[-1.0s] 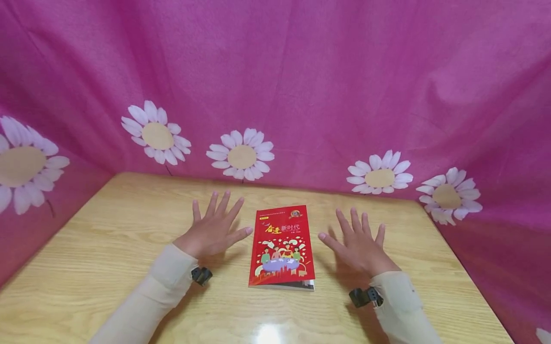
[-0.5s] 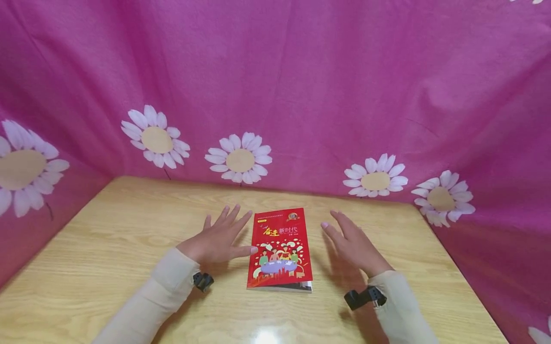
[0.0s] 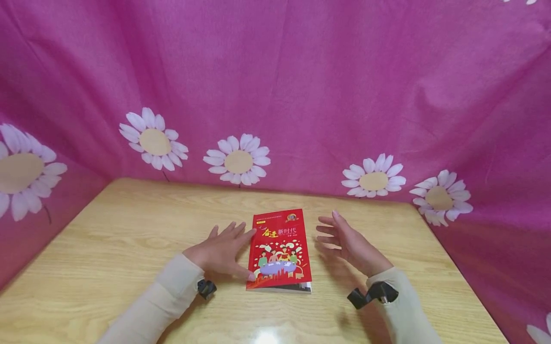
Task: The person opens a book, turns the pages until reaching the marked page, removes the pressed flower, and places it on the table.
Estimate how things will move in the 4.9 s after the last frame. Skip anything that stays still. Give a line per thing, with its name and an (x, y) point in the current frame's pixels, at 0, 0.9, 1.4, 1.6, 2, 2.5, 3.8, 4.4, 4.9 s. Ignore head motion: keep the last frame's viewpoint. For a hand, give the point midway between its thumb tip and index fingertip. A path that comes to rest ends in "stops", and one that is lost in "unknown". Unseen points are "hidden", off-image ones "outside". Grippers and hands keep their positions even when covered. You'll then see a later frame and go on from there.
red paperback book: (279, 249) (278, 248) (277, 247) (276, 247) (270, 250) (255, 248) (254, 249) (262, 249) (264, 249)
left hand: (259, 248) (261, 256) (259, 255) (257, 254) (234, 252) (207, 240) (237, 248) (247, 248) unknown
right hand: (325, 214) (318, 216) (316, 215) (313, 213) (286, 208) (239, 236) (227, 255) (263, 236) (293, 228)

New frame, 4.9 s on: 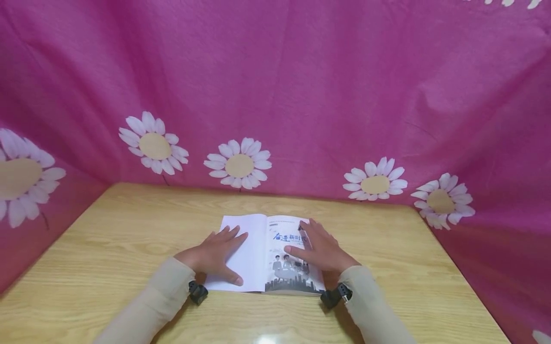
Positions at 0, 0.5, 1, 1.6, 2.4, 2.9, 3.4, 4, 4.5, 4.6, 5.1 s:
right hand: (295, 232) (297, 240) (296, 237) (298, 219) (305, 214) (271, 243) (259, 259) (258, 263) (263, 254) (268, 248) (304, 235)

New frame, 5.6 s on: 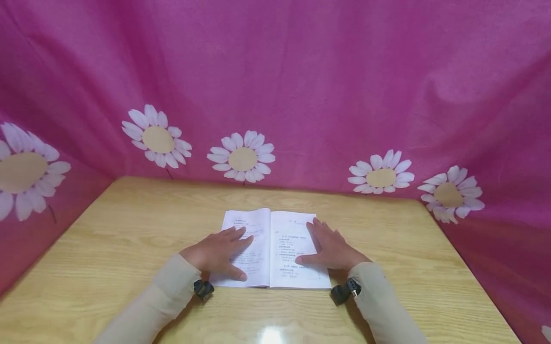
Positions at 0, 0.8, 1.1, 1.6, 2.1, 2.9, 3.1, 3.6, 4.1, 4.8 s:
left hand: (255, 254) (254, 252) (255, 252) (255, 252) (255, 251) (249, 238) (241, 227) (237, 210) (249, 232) unknown
right hand: (304, 238) (302, 234) (299, 233) (301, 220) (304, 215) (272, 247) (268, 249) (265, 255) (264, 257) (269, 248)

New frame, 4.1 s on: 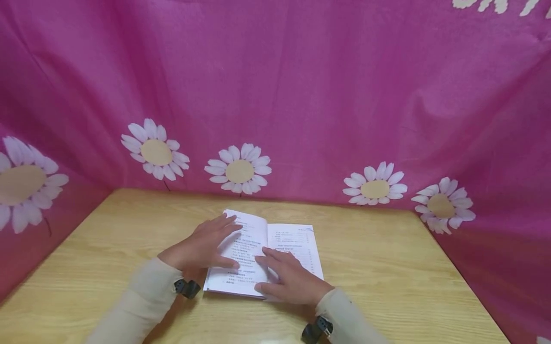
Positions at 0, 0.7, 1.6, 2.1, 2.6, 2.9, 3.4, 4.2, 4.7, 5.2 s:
right hand: (260, 267) (265, 259) (299, 242) (300, 244) (298, 239) (297, 235) (301, 219) (303, 223) (276, 248) (267, 254)

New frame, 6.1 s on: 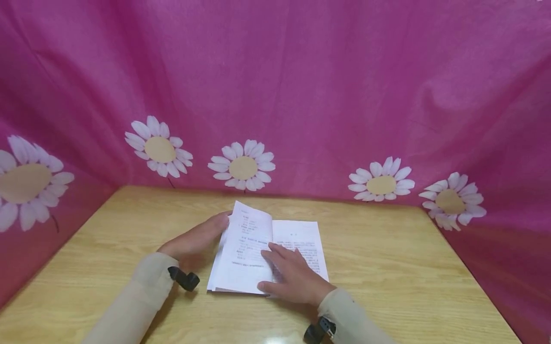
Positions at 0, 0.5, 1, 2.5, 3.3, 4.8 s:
left hand: (238, 213) (252, 234) (255, 253) stops
right hand: (265, 262) (265, 268) (265, 267) (308, 241) (307, 241) (309, 224)

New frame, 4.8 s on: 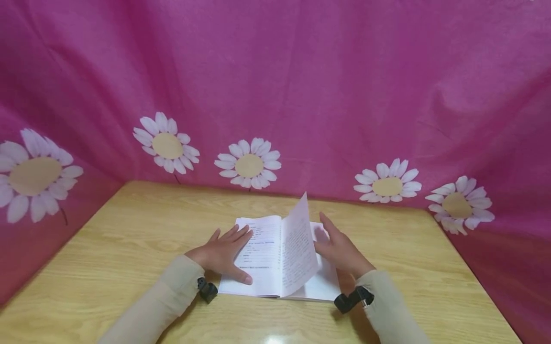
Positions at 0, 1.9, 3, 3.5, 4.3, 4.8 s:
left hand: (257, 250) (244, 208) (262, 248) unknown
right hand: (314, 224) (277, 253) (277, 252) unknown

